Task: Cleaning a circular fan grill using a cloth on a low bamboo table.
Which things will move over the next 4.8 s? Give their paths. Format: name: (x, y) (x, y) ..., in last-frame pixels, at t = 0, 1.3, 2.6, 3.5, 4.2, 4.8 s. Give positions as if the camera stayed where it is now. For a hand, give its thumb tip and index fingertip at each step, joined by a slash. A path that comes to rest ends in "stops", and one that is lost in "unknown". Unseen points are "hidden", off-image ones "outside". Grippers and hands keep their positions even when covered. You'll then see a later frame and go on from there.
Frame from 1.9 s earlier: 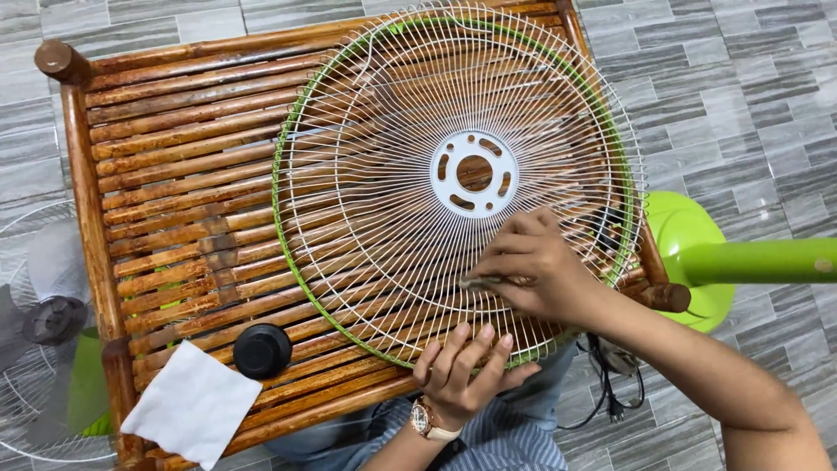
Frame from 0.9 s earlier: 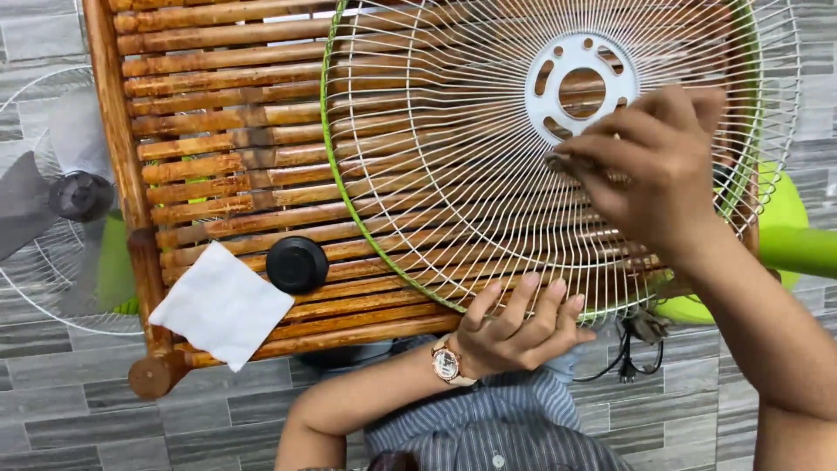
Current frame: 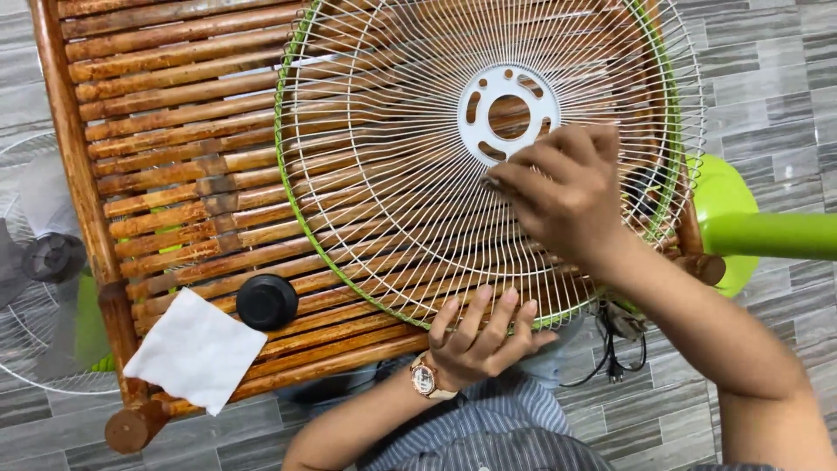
white wire fan grill with green rim: (505, 122) (501, 145) (494, 133) stops
small dirty gray cloth: (493, 182) (686, 263) (506, 229) (498, 253) (478, 217) (481, 181)
left hand: (557, 333)/(531, 297) (390, 276)/(347, 232) (513, 319)/(507, 305) stops
right hand: (488, 173)/(497, 168) (706, 271)/(711, 276) (505, 232)/(504, 220) (499, 254)/(500, 243) (469, 212)/(476, 201) (473, 173)/(485, 171)

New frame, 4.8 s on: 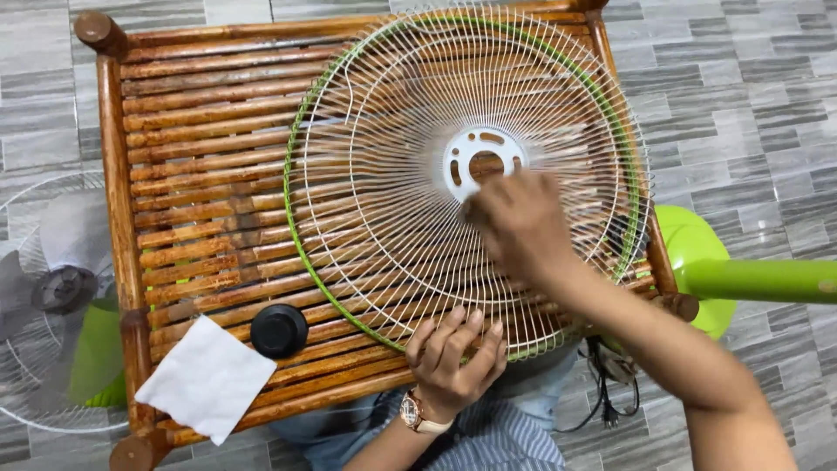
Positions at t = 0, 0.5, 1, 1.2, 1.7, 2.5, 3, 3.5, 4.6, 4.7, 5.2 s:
small dirty gray cloth: (469, 212) (435, 249) (426, 248) (429, 275) (463, 206) (450, 263) (449, 253) (449, 287) (476, 306) (478, 257) (499, 292)
right hand: (462, 205)/(473, 204) (435, 246)/(435, 237) (428, 251)/(426, 247) (434, 283)/(426, 272) (467, 195)/(473, 194) (453, 256)/(448, 243) (449, 241)/(446, 241) (462, 287)/(458, 285) (490, 300)/(484, 299) (489, 251)/(487, 248) (512, 296)/(501, 281)

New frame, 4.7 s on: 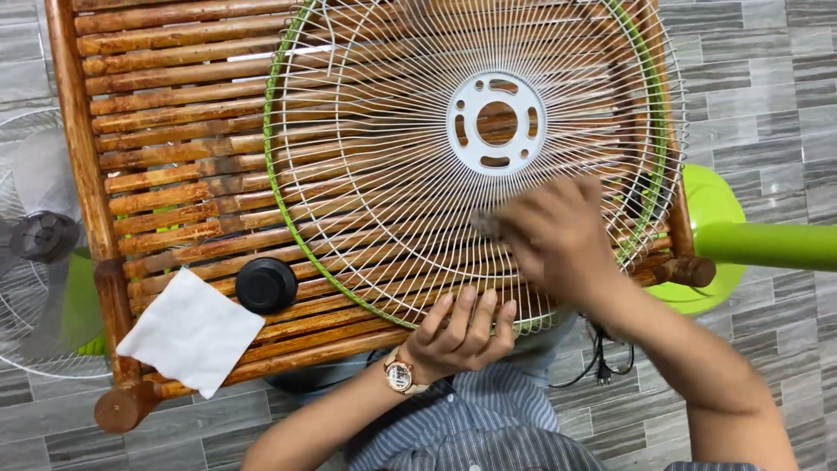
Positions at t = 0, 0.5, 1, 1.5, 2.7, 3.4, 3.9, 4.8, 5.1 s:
white wire fan grill with green rim: (492, 128) (497, 132) (507, 135) (496, 132) (493, 145) (526, 133) stops
small dirty gray cloth: (485, 224) (505, 263) (662, 282) (631, 265) (667, 199) (534, 276) (514, 258) (503, 252) (499, 250)
left hand: (506, 306)/(505, 305) (513, 309)/(501, 312) (339, 253)/(309, 229) (300, 86)/(270, 63) (408, 267)/(404, 257) (419, 281)/(421, 257) (416, 282)/(423, 257) (456, 291)/(422, 258) (452, 288)/(422, 255)
right hand: (497, 218)/(495, 215) (520, 268)/(508, 251) (669, 295)/(681, 287) (643, 285)/(644, 277) (677, 204)/(695, 194) (533, 306)/(519, 288) (536, 277)/(530, 255) (511, 271)/(504, 262) (505, 262)/(505, 254)

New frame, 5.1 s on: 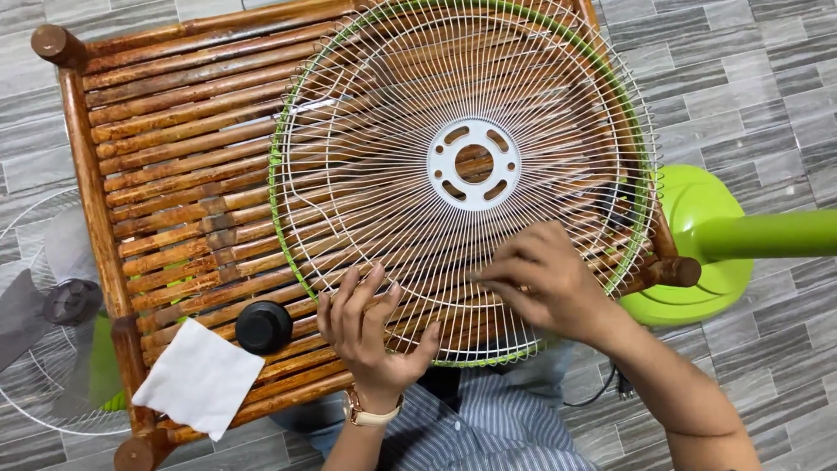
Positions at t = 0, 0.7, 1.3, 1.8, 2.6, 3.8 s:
small dirty gray cloth: (476, 276) (476, 308) (481, 312) (497, 237) (444, 279) (431, 255)
right hand: (483, 287)/(482, 279) (485, 322)/(474, 309) (491, 323)/(488, 319) (512, 250)/(507, 236) (452, 290)/(444, 279) (437, 258)/(430, 241)

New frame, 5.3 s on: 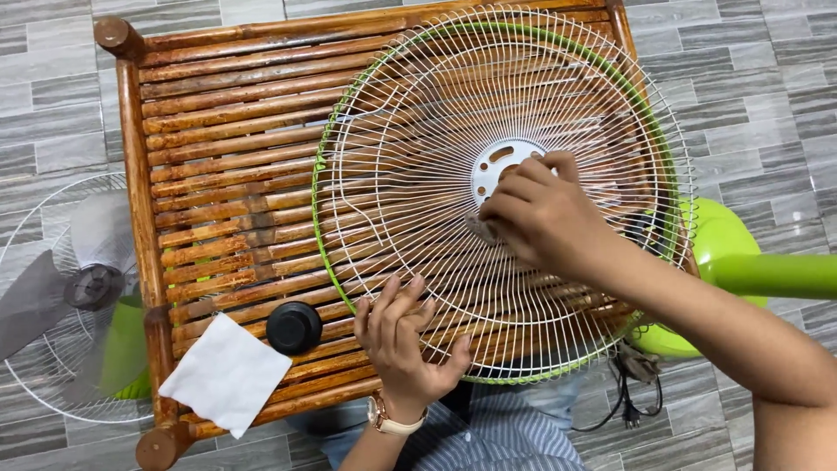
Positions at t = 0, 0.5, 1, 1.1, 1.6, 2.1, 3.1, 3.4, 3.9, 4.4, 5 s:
white wire fan grill with green rim: (513, 184) (515, 186) (510, 187) (510, 187) (509, 187) (510, 188) (517, 189) (519, 187) (509, 169) (490, 168) (486, 163)
small dirty gray cloth: (483, 229) (454, 250) (434, 155) (406, 146) (370, 156) (372, 199) (429, 302) (545, 297) (645, 282) (633, 261) (579, 303)
left hand: (463, 330)/(438, 307) (463, 329)/(437, 308) (465, 330)/(400, 291) (465, 329)/(399, 291) (464, 330)/(397, 294) (466, 333)/(398, 296) (466, 331)/(391, 300) (461, 325)/(385, 281) (516, 358)/(508, 342) (518, 350)/(522, 345) (519, 349)/(520, 344)
right hand: (489, 220)/(486, 210) (460, 247)/(454, 234) (428, 145)/(438, 141) (394, 140)/(410, 132) (360, 155)/(368, 148) (386, 210)/(371, 205) (469, 312)/(434, 319) (570, 303)/(565, 301) (678, 292)/(685, 262) (628, 277)/(624, 271) (567, 329)/(564, 319)

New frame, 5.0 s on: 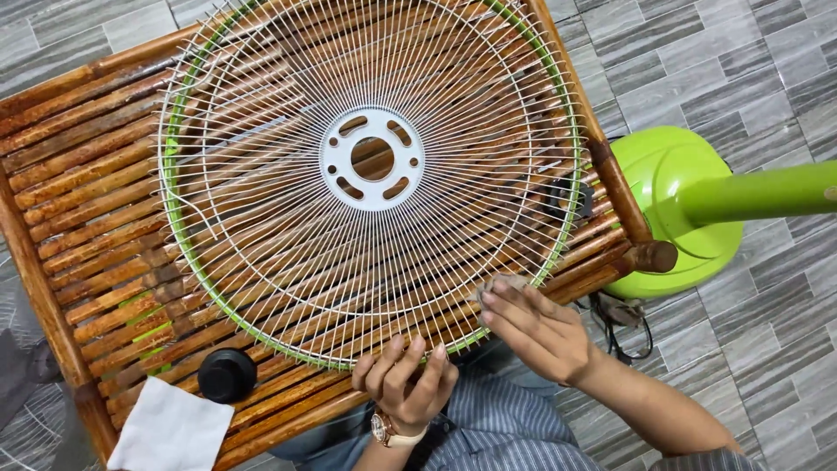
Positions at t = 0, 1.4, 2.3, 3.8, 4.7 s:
white wire fan grill with green rim: (371, 161) (373, 162) (376, 163) (387, 158) (387, 169)
small dirty gray cloth: (498, 290) (498, 300) (481, 319) (478, 328) (515, 330)
left hand: (447, 351)/(443, 347) (446, 352)/(441, 345) (445, 352)/(444, 346) (417, 367)/(402, 349) (451, 375)/(417, 354)
right hand: (492, 321)/(482, 313) (479, 343)/(475, 329) (475, 383)/(473, 338) (467, 335)/(451, 307) (513, 327)/(510, 329)

